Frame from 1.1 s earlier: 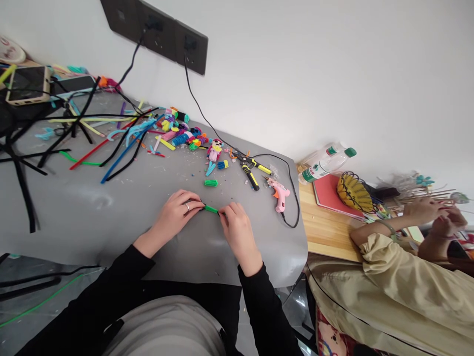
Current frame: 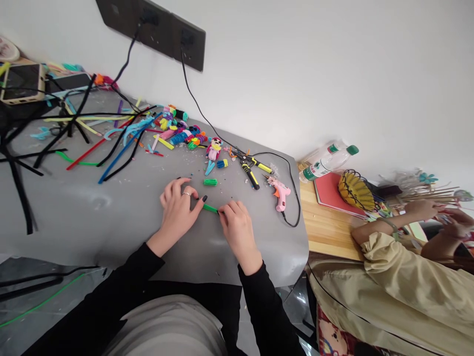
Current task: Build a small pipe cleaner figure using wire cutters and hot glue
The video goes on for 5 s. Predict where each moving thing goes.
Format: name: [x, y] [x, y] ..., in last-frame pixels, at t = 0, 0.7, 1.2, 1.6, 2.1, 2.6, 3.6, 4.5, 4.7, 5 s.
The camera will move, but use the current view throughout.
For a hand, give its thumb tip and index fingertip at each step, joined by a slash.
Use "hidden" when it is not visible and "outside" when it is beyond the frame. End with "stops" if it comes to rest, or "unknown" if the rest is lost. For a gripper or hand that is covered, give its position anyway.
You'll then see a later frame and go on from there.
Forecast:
right hand: [221, 210]/[217, 216] [221, 211]/[217, 215] [221, 213]/[216, 215] [221, 214]/[215, 211] [223, 218]/[217, 210] [223, 222]/[218, 209] [223, 217]/[218, 212] stops

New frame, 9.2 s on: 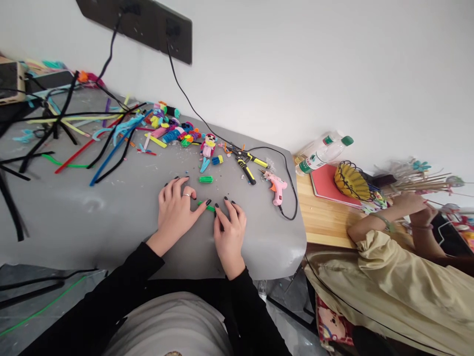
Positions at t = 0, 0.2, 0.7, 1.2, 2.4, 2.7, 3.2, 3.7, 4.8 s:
right hand: [219, 215]/[213, 208] [219, 216]/[213, 209] [218, 221]/[212, 210] [214, 222]/[209, 211] [217, 223]/[212, 210] [217, 223]/[213, 211] [219, 223]/[215, 211] [215, 223]/[211, 209] [213, 223]/[208, 208]

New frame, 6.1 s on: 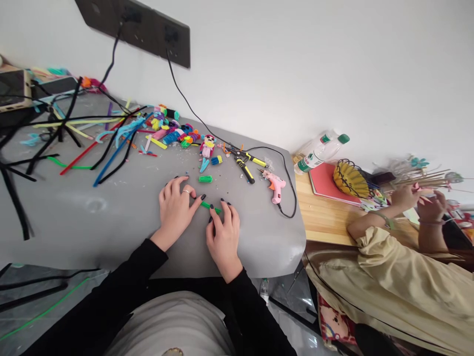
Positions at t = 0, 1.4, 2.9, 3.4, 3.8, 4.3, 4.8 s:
flat green pipe cleaner strip: [210, 207] [214, 194] [218, 140] [217, 140] [208, 127] [206, 123] [205, 122]
pink hot glue gun: [276, 184] [276, 184] [276, 184] [276, 184] [276, 184] [275, 187] [288, 170]
left hand: [198, 196]/[195, 199] [190, 199]/[197, 195] [216, 135]/[217, 140] [213, 134]/[216, 139] [209, 127]/[211, 128] [207, 124]/[210, 124] [207, 123]/[209, 123]
right hand: [215, 222]/[209, 210] [225, 202]/[222, 198] [222, 144]/[221, 143] [228, 140]/[228, 141] [245, 158]/[248, 157] [271, 176]/[272, 179] [285, 179]/[285, 180]

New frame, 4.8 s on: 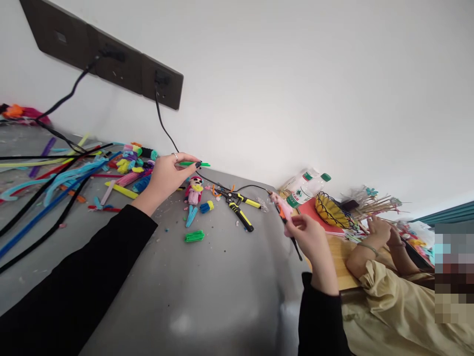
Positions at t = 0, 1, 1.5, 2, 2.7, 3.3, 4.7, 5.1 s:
flat green pipe cleaner strip: [195, 164] [194, 164] [190, 156] [188, 153] [197, 161] [199, 162] stops
yellow and black wire cutters: [236, 202] [238, 196] [248, 192] [230, 172] [221, 180] stops
pink hot glue gun: [285, 210] hidden hidden [270, 199] stops
left hand: [198, 166]/[199, 165] [197, 166]/[200, 164] [196, 156]/[192, 155] [197, 153]/[193, 151] [203, 162]/[197, 160] [202, 163]/[197, 160] [202, 162]/[198, 165] [205, 164]/[199, 167]
right hand: [285, 221]/[285, 222] [244, 209]/[245, 205] [258, 200]/[256, 197] [226, 184]/[235, 161] [219, 194]/[226, 173] [218, 194]/[224, 175] [220, 190]/[226, 176] [218, 189]/[225, 176]

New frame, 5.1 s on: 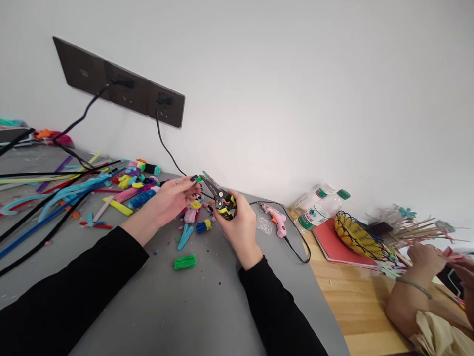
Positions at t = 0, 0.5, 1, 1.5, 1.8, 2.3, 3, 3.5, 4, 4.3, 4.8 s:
right hand: [217, 207]/[225, 192] [219, 206]/[226, 192] [220, 207]/[226, 193] [226, 205]/[232, 189] [222, 209]/[227, 191] [222, 209]/[227, 191] [222, 206]/[227, 192] [226, 206]/[232, 189] [225, 205]/[229, 190] [228, 206]/[229, 190] [234, 206]/[232, 189]

